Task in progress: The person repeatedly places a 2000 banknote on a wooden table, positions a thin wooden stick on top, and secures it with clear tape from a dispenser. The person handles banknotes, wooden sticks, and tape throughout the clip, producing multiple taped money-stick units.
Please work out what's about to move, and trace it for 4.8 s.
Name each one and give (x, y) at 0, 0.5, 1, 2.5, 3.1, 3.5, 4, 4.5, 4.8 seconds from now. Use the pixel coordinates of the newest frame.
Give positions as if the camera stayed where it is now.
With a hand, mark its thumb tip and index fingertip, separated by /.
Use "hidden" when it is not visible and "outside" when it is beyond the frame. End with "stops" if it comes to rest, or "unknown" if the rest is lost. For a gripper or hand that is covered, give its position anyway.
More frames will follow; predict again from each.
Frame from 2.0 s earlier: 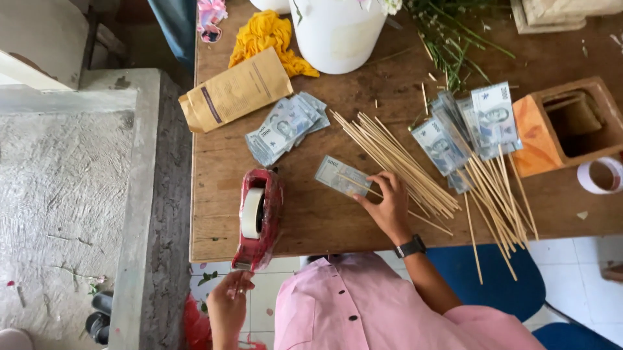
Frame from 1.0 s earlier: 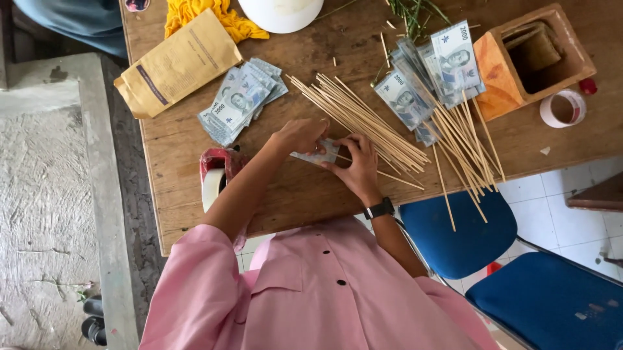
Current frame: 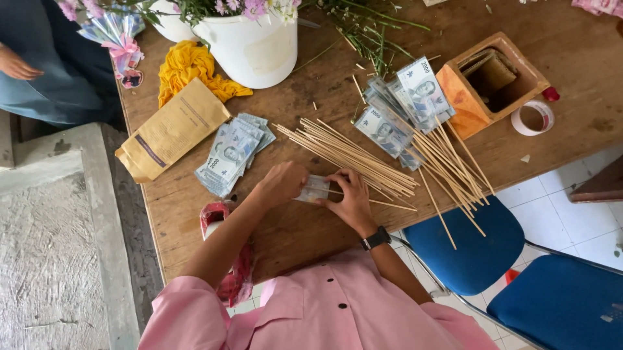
red tape dispenser: (224, 243) (224, 243) (217, 253) (217, 244) (217, 244) (217, 244) (208, 260) (212, 263) (209, 268)
2000 banknote in clear sleeve: (313, 190) (300, 182) (290, 189) (304, 193) (301, 194) (300, 195) (287, 199) stops
thin wooden stick: (370, 200) (368, 195) (357, 197) (361, 202) (371, 205) (369, 206) (344, 213) (345, 212) (353, 216)
left hand: (299, 188)/(301, 184) (242, 251)/(246, 234) (210, 281)/(205, 280) (297, 197)/(294, 183) (277, 186)/(270, 172) (277, 189)/(273, 189) (191, 289)/(201, 305) (186, 333)/(194, 329) (176, 325)/(178, 322)
right hand: (316, 204)/(327, 181) (315, 198)/(323, 179) (307, 202)/(315, 183) (309, 207)/(320, 184) (317, 209)/(316, 193) (315, 209)/(311, 192) (304, 213)/(300, 195) (307, 213)/(304, 194) (307, 216)/(305, 197)

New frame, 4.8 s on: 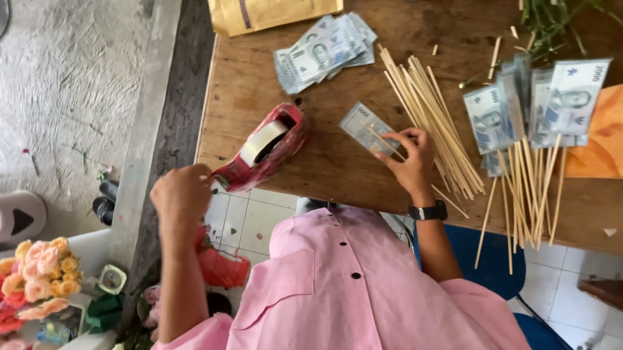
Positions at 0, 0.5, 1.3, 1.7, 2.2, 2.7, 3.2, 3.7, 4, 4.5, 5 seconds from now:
red tape dispenser: (261, 148) (275, 153) stops
2000 banknote in clear sleeve: (370, 130) (379, 131) (385, 136) (395, 142) (398, 131) (372, 143) (496, 114) (591, 107) stops
thin wooden stick: (424, 181) (434, 184) (448, 192) (447, 200) (423, 179) (415, 189) (510, 196) (569, 201) stops
2000 banknote in clear sleeve: hidden hidden hidden hidden hidden hidden hidden hidden hidden (317, 38) (330, 39)
left hand: (209, 180)/(211, 178) (280, 143)/(284, 128) (367, 120)/(374, 96) (383, 130)/(384, 134) (378, 118)/(385, 113) (384, 161)/(377, 155) (384, 127)/(382, 118) (389, 153)/(394, 150) (393, 155)/(395, 151) (309, 64)/(304, 47) (313, 73)/(315, 28)
right hand: (376, 155)/(386, 136) (384, 157)/(394, 139) (394, 159)/(399, 135) (392, 159)/(401, 137) (410, 163)/(421, 164) (406, 182)/(409, 178) (515, 184)/(514, 181) (551, 164)/(573, 155) (455, 136)/(463, 134) unknown

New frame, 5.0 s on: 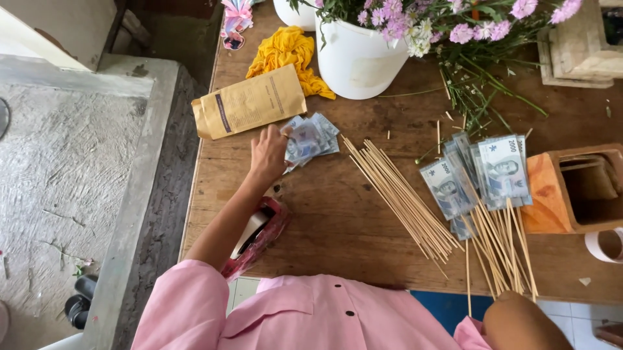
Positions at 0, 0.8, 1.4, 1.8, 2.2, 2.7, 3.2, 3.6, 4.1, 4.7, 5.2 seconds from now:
red tape dispenser: (256, 234) (256, 234) (256, 234) (256, 234) (256, 234) (256, 234) (256, 234) (256, 234) (256, 234) (252, 262) (247, 261)
2000 banknote in clear sleeve: (302, 139) (348, 226) (349, 231) (349, 227) (364, 225) (358, 226) (356, 224) (355, 224) (356, 228) (349, 229) (343, 226)
thin wooden stick: hidden hidden (432, 188) (438, 249) (437, 259) (397, 276) (394, 270) (392, 268) (396, 274) (392, 273) (386, 271)
left hand: (291, 166)/(288, 132) (343, 233)/(340, 233) (349, 234)/(347, 229) (342, 230)/(336, 219) (336, 237)/(353, 228) (352, 240)/(350, 209) (353, 238)/(349, 210) (354, 239)/(344, 212) (354, 241)/(341, 214) (218, 274)/(221, 290) (193, 325)/(200, 314)
right hand: (562, 235)/(570, 239) (418, 182)/(421, 186) (424, 180)/(429, 179) (421, 219)/(419, 212) (432, 245)/(431, 235) (374, 249)/(375, 243) (371, 245)/(371, 246) (372, 246)/(371, 246) (374, 250)/(374, 254) (370, 247)/(371, 254) (366, 247)/(367, 252)

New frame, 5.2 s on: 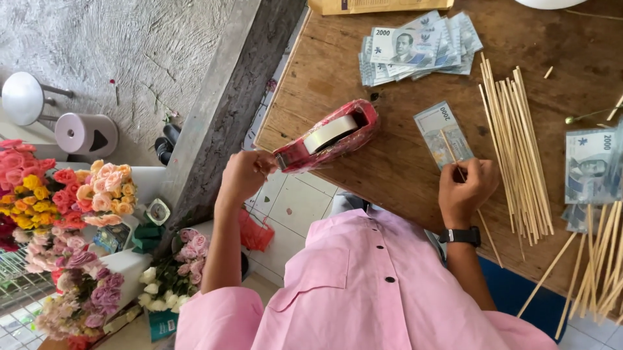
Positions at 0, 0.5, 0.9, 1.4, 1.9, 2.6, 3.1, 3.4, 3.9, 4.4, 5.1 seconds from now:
2000 banknote in clear sleeve: (444, 136) (454, 137) (460, 137) (461, 139) (464, 139) (464, 138) (451, 137) (447, 141) (451, 136) (449, 129) (447, 124)
thin wooden stick: (471, 198) (480, 200) (490, 202) (488, 204) (490, 202) (488, 201) (474, 189) (470, 196) (475, 190) (455, 189) (463, 190)
left hand: (268, 171)/(275, 165) (409, 163)/(430, 116) (449, 130)/(448, 117) (451, 135)/(438, 124) (451, 134)/(447, 128) (441, 129)/(459, 112) (298, 128)/(305, 120) (291, 147)/(284, 138) (436, 176)/(449, 151) (419, 145)/(442, 137) (417, 138)/(444, 116)
right hand: (459, 167)/(460, 172) (466, 168)/(468, 173) (473, 168)/(475, 174) (474, 168)/(473, 175) (478, 169)/(479, 174) (474, 169)/(476, 173) (462, 170)/(468, 165) (456, 175)/(473, 152) (462, 178)/(474, 150) (446, 179)/(455, 162) (454, 169)/(458, 150)

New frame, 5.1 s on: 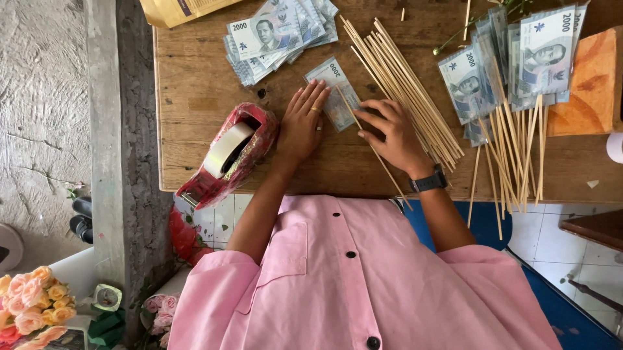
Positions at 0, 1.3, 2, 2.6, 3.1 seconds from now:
red tape dispenser: (229, 155) (229, 155) (225, 142) (209, 157) (209, 159)
2000 banknote in clear sleeve: (335, 93) (318, 93) (320, 91) (313, 97) (313, 98)
thin wooden stick: (374, 148) (360, 146) (359, 145) (354, 150) (354, 151)
left hand: (317, 116)/(329, 87) (158, 155)/(157, 155) (177, 192)/(178, 191) (127, 196)/(141, 185) (133, 197)/(142, 183)
right hand: (359, 132)/(354, 114) (347, 134)/(339, 117) (348, 132)/(339, 113) (338, 137)/(331, 118) (339, 138)/(331, 120)

